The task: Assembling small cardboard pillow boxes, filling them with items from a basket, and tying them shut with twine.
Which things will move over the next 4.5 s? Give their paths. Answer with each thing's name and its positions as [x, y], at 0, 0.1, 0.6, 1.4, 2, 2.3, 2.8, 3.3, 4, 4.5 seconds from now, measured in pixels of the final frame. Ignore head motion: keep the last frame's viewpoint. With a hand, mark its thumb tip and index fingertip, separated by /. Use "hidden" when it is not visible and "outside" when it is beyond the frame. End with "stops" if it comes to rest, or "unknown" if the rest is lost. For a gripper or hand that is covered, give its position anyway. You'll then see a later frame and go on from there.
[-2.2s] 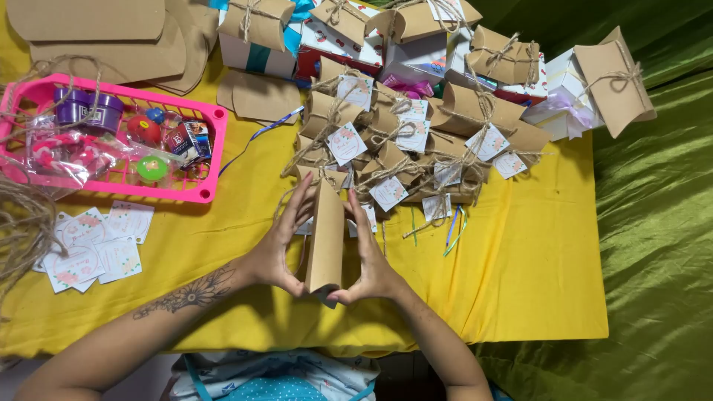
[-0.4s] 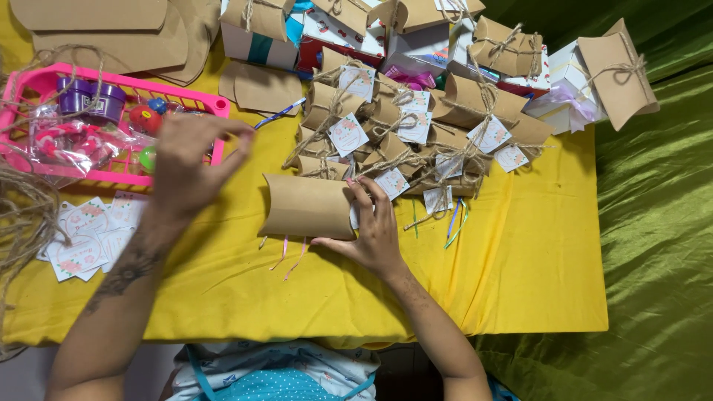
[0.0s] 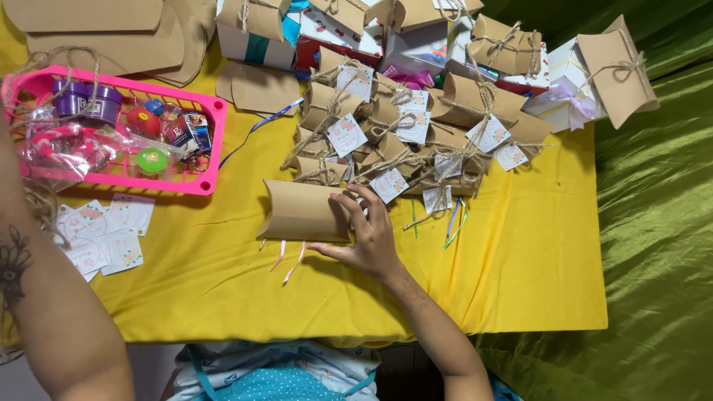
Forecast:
length of jute twine: hidden hidden hidden [357, 219] [352, 183] [342, 179] [345, 156] [345, 180] [349, 179] [311, 170]
left hand: [3, 80]/outside [48, 76]/[32, 90] [86, 104]/[71, 99] [347, 218]/[356, 223] [302, 176]/[316, 163] [300, 172]/[319, 156] [264, 148]/[281, 132] [252, 163]/[270, 159] [259, 159]/[284, 154] [257, 167]/[270, 159]
right hand: [310, 247]/[335, 195] [313, 242]/[336, 199] [323, 233]/[339, 202] [333, 224]/[346, 192] [389, 176]/[394, 175] [371, 174]/[384, 165] [426, 172]/[419, 174] [442, 191]/[441, 206] [427, 201]/[414, 181] [342, 216]/[338, 202]

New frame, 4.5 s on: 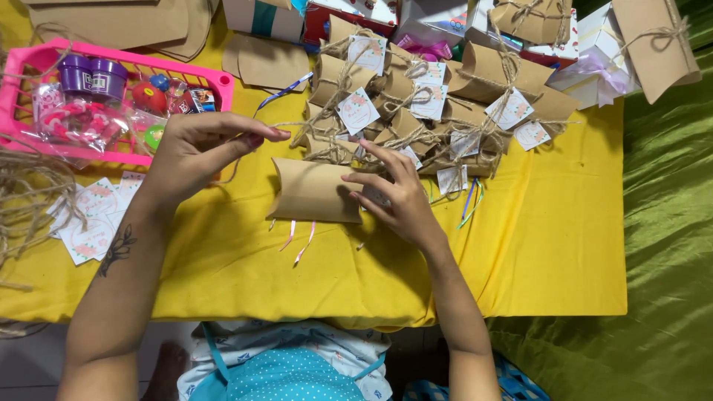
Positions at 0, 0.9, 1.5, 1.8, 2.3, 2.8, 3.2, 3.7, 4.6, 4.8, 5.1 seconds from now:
kraft cardboard pillow box: [316, 192] [316, 192] [319, 198] [317, 197] [324, 183] [322, 178] [326, 171] [326, 171] [328, 174] [326, 174] [324, 180]
length of jute twine: [317, 143] [329, 155] [366, 231] [367, 233] [323, 213] [319, 210] [324, 199] [330, 201] [330, 202] [331, 192] [335, 192]
left hand: [261, 139]/[274, 131] [290, 174]/[297, 157] [278, 218]/[264, 213] [276, 220]/[262, 218] [284, 203]/[267, 204] [290, 179]/[306, 183] [318, 194]/[332, 182] [334, 201]/[337, 185] [323, 187]/[337, 177] [320, 174]/[334, 163] [318, 185]/[328, 178]
right hand: [351, 193]/[346, 178] [370, 182]/[364, 163] [350, 223]/[361, 181] [350, 220]/[366, 182] [336, 205]/[341, 213] [341, 203]/[336, 185] [332, 196]/[330, 185] [324, 213]/[330, 194] [333, 200]/[330, 184] [337, 196]/[333, 183] [338, 196]/[334, 176]

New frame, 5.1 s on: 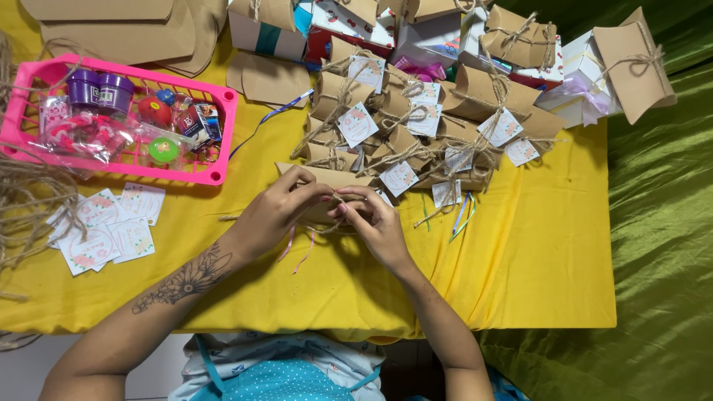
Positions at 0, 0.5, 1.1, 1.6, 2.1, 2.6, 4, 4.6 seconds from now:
kraft cardboard pillow box: [324, 193] [328, 196] [315, 211] [316, 225] [316, 218] [331, 216] [320, 216] [340, 196]
length of jute twine: [335, 205] [341, 211] [339, 215] [341, 221] [339, 219] [345, 217] [335, 216] [337, 216]
left hand: [319, 197]/[328, 192] [324, 201]/[327, 197] [329, 216]/[333, 210] [330, 222]/[334, 213] [325, 221]/[334, 217] [331, 217]/[316, 218] [298, 187]/[298, 203] [309, 181]/[306, 196]
right hand: [338, 209]/[334, 190] [336, 212]/[348, 195] [334, 223]/[344, 205] [336, 242]/[342, 213] [337, 229]/[338, 225] [347, 211]/[349, 216] [390, 236]/[402, 250] [380, 247]/[392, 248]

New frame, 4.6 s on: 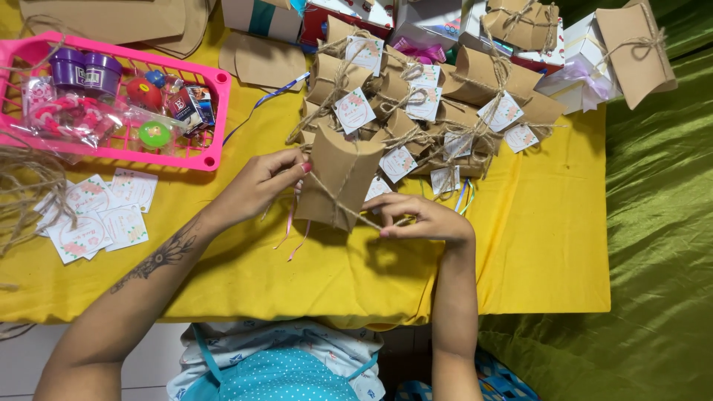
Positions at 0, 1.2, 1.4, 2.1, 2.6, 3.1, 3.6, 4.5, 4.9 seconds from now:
kraft cardboard pillow box: [339, 180] [340, 199] [341, 197] [345, 193] stops
length of jute twine: [335, 202] [340, 203] [341, 202] [342, 201] [318, 210] [317, 164] [347, 192] [334, 166] [346, 189]
white floral gift tag: [125, 226] [125, 226] [125, 226] [125, 226] [125, 226] [125, 226] [125, 226] [268, 193] [344, 157]
left hand: [307, 167]/[303, 182] [300, 181]/[289, 188] [298, 187]/[287, 192] [237, 182]/[281, 159] [330, 181]/[336, 171] [322, 177]/[323, 142] [311, 132]/[331, 133] [318, 120]/[329, 109] [323, 153]/[325, 138]
right hand: [380, 234]/[391, 235] [388, 201]/[396, 219] [387, 204]/[399, 220] [402, 210]/[407, 195] [315, 230]/[305, 226] [312, 171]/[319, 148] [203, 240]/[203, 231] [268, 223]/[267, 207] [352, 156]/[368, 137]

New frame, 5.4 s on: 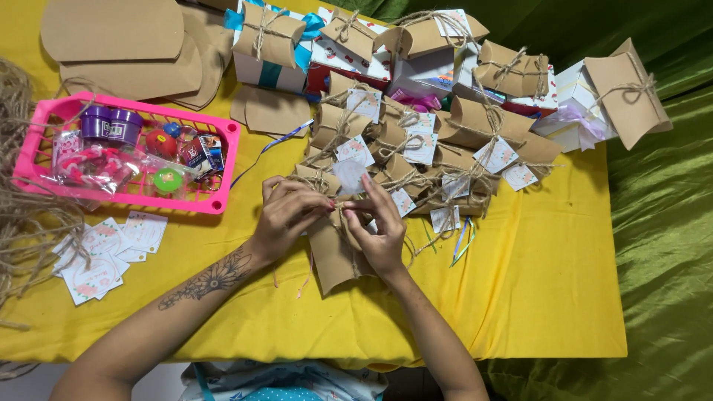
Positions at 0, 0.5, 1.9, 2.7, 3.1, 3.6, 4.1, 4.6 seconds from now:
length of jute twine: [340, 221] [342, 231] [341, 232] [341, 230] [343, 234] [350, 246] [350, 246] [345, 238]
white floral gift tag: [350, 176] [335, 197] [340, 191] [338, 193] [360, 205] [342, 219] [339, 222] [325, 226]
right hand: [348, 213]/[365, 180] [339, 215]/[340, 209] [350, 210]/[348, 204] [349, 209]/[346, 204] [382, 197]/[381, 187] [359, 208]/[360, 202] [351, 209]/[348, 205] [338, 219]/[346, 209]

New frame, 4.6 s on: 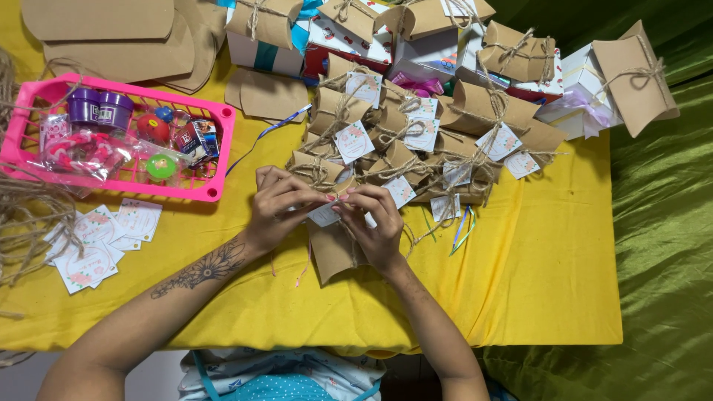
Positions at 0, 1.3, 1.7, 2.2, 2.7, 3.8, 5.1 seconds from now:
length of jute twine: [344, 226] [329, 236] [337, 236] [341, 235] [340, 228] [343, 244] [346, 232]
white floral gift tag: [324, 214] [285, 225] [298, 232] [303, 217] [307, 222] [320, 244] [322, 234]
left hand: [325, 203]/[327, 200] [296, 215]/[296, 208] [300, 223]/[296, 222] [318, 235]/[283, 228] [311, 209]/[305, 225] [333, 231]/[298, 241] [320, 197]/[313, 223]
right hand: [337, 206]/[345, 197] [367, 319]/[372, 324] [369, 348]/[373, 352] [362, 262]/[365, 239] [360, 236]/[364, 232] [352, 249]/[369, 251] [362, 228]/[366, 236]

